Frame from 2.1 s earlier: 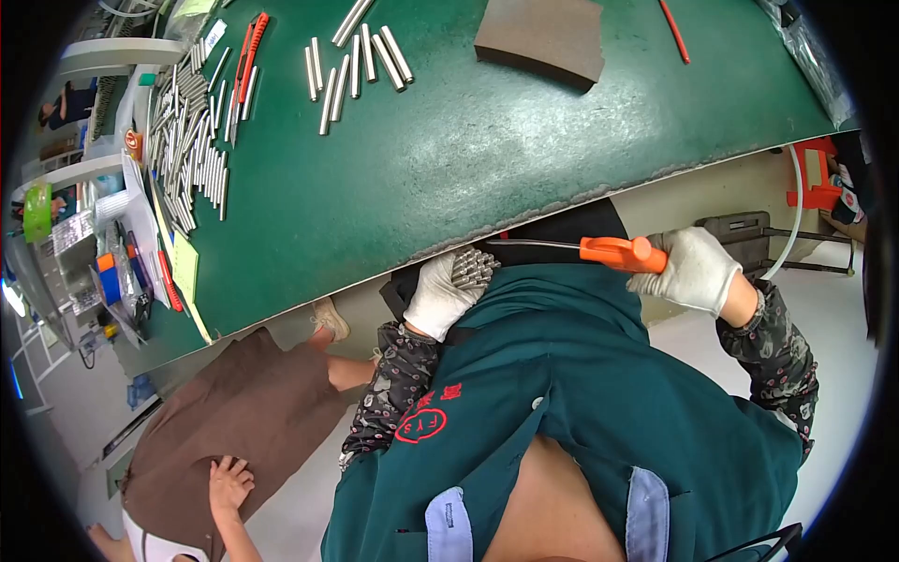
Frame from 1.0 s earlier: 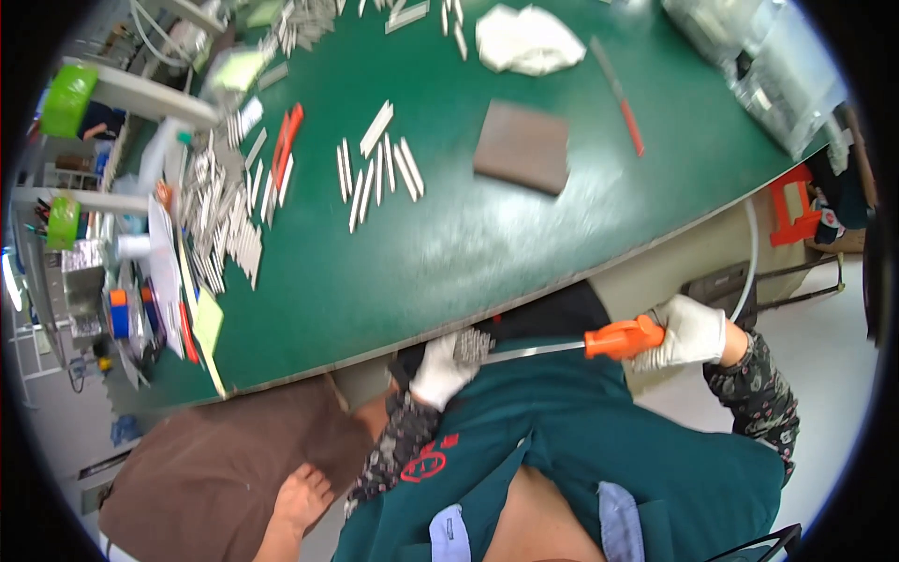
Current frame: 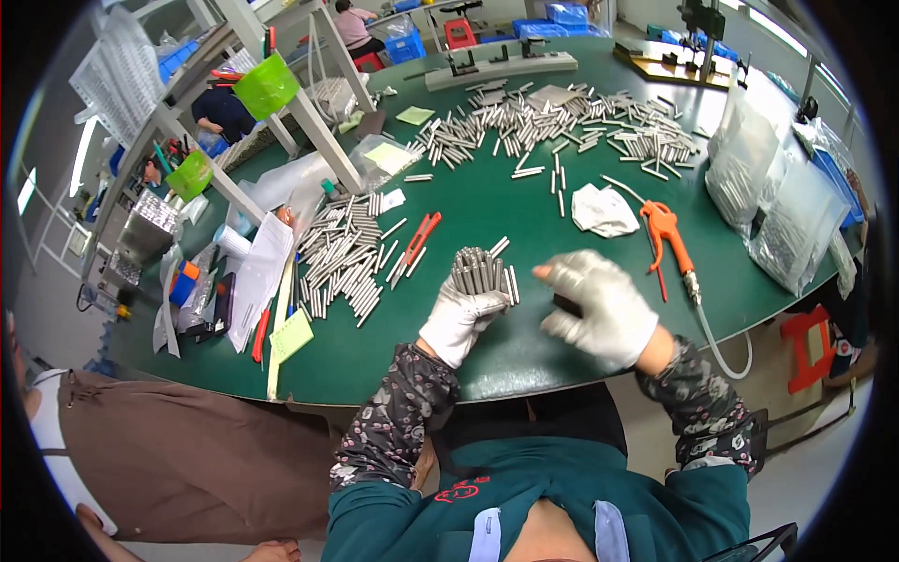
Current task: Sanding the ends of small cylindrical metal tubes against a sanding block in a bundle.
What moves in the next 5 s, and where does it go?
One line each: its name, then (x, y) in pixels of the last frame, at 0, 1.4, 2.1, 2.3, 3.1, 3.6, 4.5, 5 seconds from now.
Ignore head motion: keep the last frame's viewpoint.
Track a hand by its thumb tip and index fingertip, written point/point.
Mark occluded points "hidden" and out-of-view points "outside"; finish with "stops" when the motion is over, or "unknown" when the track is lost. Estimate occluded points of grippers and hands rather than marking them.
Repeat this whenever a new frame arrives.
bundle of small metal tubes: (478, 271) (456, 280) (459, 285) (461, 284) (459, 284) (461, 284) (462, 284) (470, 280)
left hand: (506, 298)/(498, 279) (488, 299)/(463, 260) (486, 297)/(462, 265) (487, 295)/(463, 266) (485, 292)/(462, 266) (478, 287)/(465, 266) (485, 294)/(465, 265) (492, 295)/(468, 259)
right hand: (552, 322)/(546, 274) (485, 290)/(474, 267) (483, 292)/(476, 274) (485, 290)/(478, 274) (482, 286)/(473, 272) (483, 279)/(478, 274) (483, 280)/(478, 277) (521, 274)/(518, 249)

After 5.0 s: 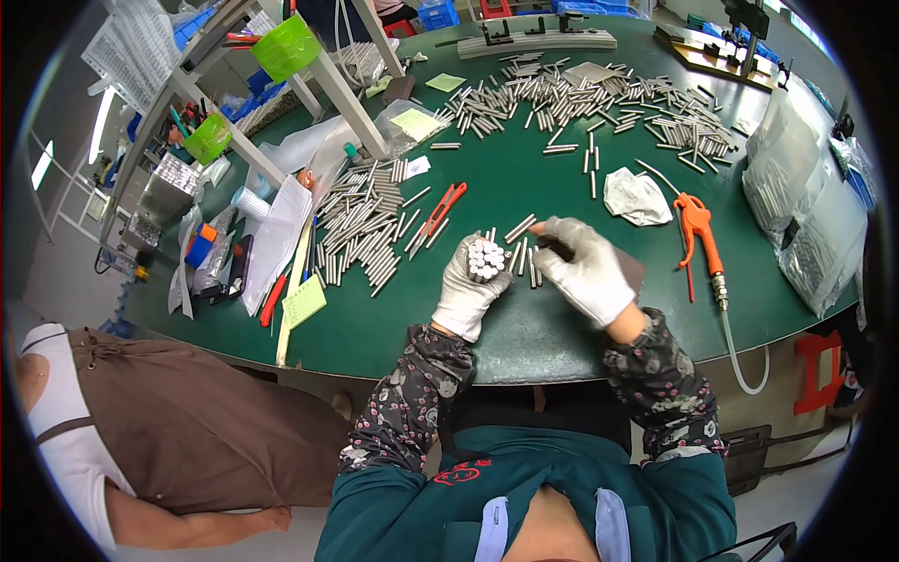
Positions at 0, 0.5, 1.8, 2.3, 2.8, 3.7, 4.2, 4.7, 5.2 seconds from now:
brown sanding block: (624, 270) (596, 261) (573, 202) (585, 219) stops
left hand: (508, 277)/(486, 237) (512, 276)/(493, 234) (499, 267)/(484, 239) (465, 243)/(483, 238) (465, 244)/(479, 243) (483, 256)/(487, 244) (492, 259)/(489, 242) (493, 267)/(482, 240) (506, 278)/(483, 242)
right hand: (538, 258)/(537, 232) (594, 298)/(601, 239) (570, 221)/(574, 185) (491, 278)/(488, 243) (490, 282)/(487, 248) (490, 283)/(487, 249) (491, 284)/(486, 248) (493, 276)/(485, 246) (497, 272)/(496, 254)

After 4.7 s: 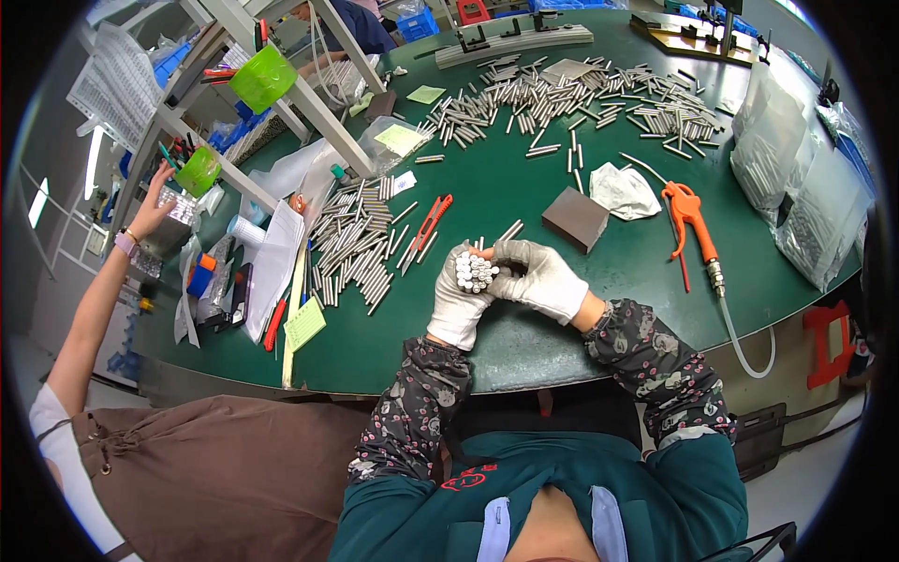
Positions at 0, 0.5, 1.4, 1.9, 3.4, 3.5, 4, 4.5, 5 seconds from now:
brown sanding block: (575, 218) (575, 218) (575, 218) (575, 218) (532, 212) (518, 231) (519, 226) (519, 227) (559, 212)
left hand: (487, 275)/(475, 249) (502, 285)/(475, 251) (499, 279)/(478, 251) (503, 292)/(477, 248) (496, 284)/(480, 264) (497, 285)/(482, 264) (494, 283)/(479, 261) (494, 286)/(482, 264) (490, 283)/(476, 268)
right hand: (486, 284)/(476, 255) (490, 280)/(489, 262) (488, 284)/(497, 270) (495, 276)/(495, 266) (533, 258)/(514, 222) (533, 263)/(514, 227) (531, 264)/(514, 220) (523, 264)/(512, 226) (564, 235)/(561, 204)

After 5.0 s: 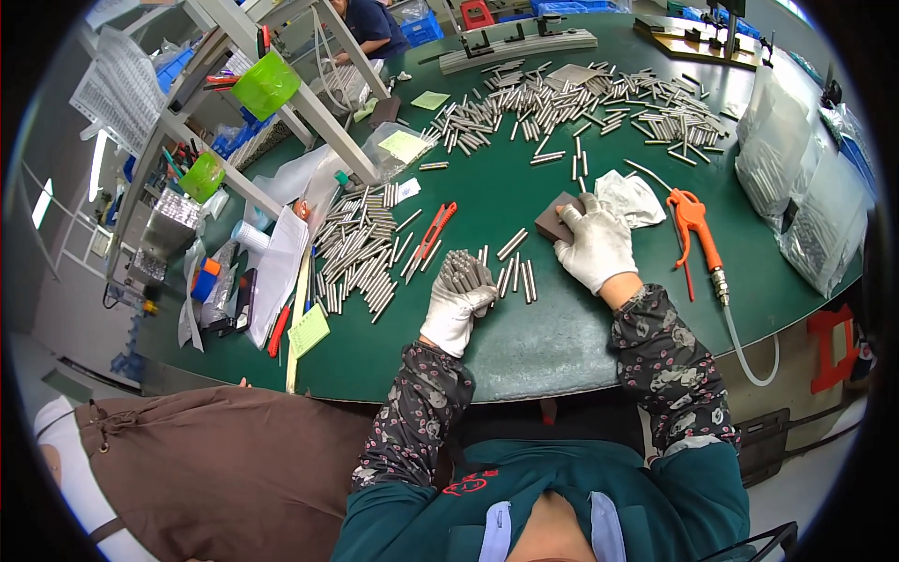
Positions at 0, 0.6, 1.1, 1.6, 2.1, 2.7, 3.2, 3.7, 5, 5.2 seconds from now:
bundle of small metal tubes: (465, 273) (470, 273) (473, 277) (475, 278) (476, 277) (478, 279) (477, 280) (477, 284) (486, 287) (487, 289)
left hand: (493, 292)/(480, 277) (503, 295)/(486, 264) (503, 301)/(479, 254) (503, 297)/(480, 256) (504, 298)/(481, 255) (505, 296)/(481, 257) (504, 297)/(481, 260) (494, 288)/(477, 262) (511, 306)/(492, 262) (514, 306)/(498, 264)
right hand: (567, 243)/(565, 212) (497, 286)/(490, 265) unknown

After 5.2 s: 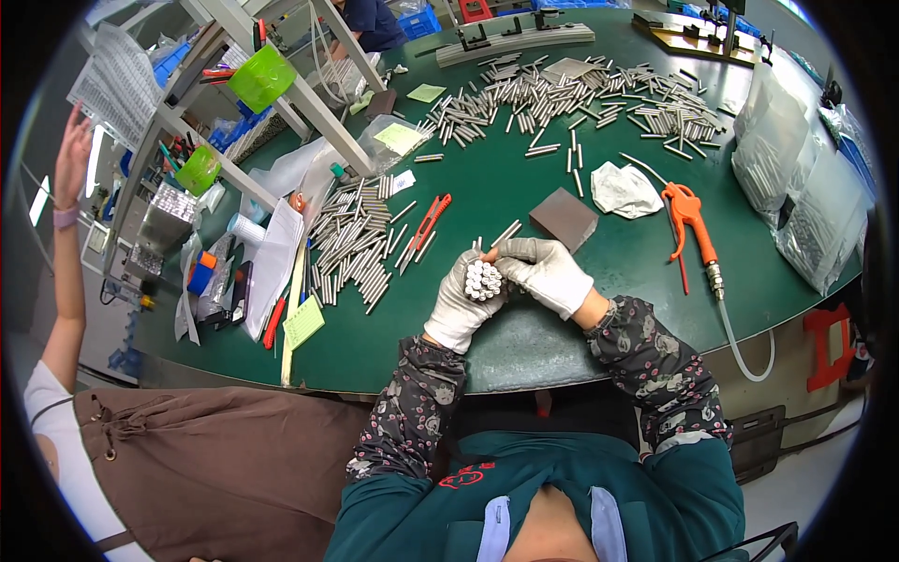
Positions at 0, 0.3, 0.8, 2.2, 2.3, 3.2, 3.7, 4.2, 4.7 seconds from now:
bundle of small metal tubes: (482, 280) (482, 279) (478, 272) (482, 262) (486, 263) (491, 261) (490, 266) (485, 269) (481, 271)
brown sanding block: (563, 219) (563, 219) (563, 219) (525, 200) (516, 206) (511, 192) (544, 183) (577, 210) (577, 210)
left hand: (509, 298)/(493, 255) (508, 297)/(493, 256) (506, 297)/(489, 253) (506, 291)/(489, 247) (507, 290)/(489, 244) (510, 289)/(491, 242) (512, 292)/(497, 243) (512, 287)/(495, 245) (497, 276)/(487, 247)
right hand: (496, 264)/(485, 258) (497, 264)/(486, 260) (498, 257)/(493, 252) (528, 243)/(507, 209) (532, 241)/(508, 207) (510, 236)/(493, 214) (542, 213)/(539, 194) (496, 287)/(484, 247) (489, 288)/(479, 250)

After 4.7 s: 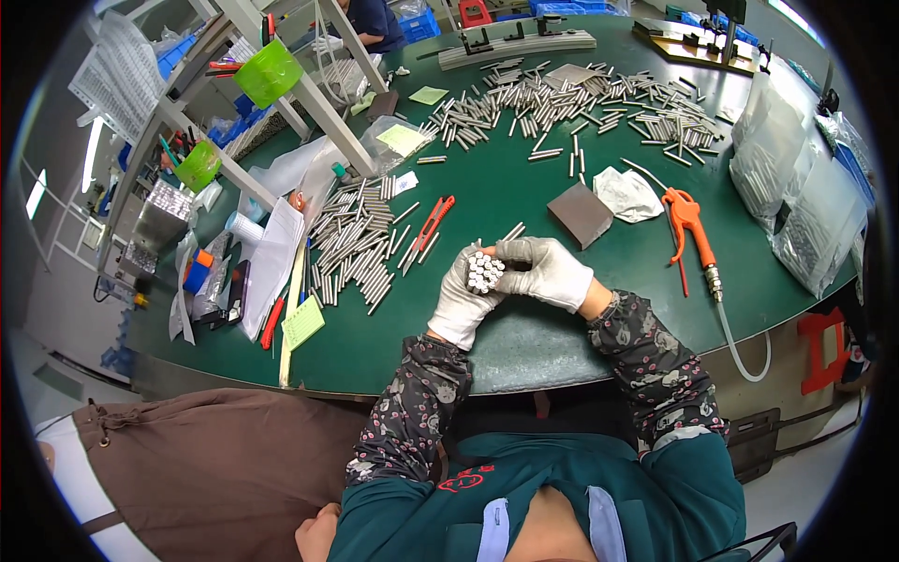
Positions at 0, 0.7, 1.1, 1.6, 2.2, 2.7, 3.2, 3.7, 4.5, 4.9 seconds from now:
left hand: (500, 278)/(490, 249) (511, 289)/(492, 244) (512, 289)/(492, 243) (514, 289)/(493, 246) (515, 290)/(495, 249) (513, 289)/(494, 246) (513, 289)/(492, 244) (515, 285)/(499, 242) stops

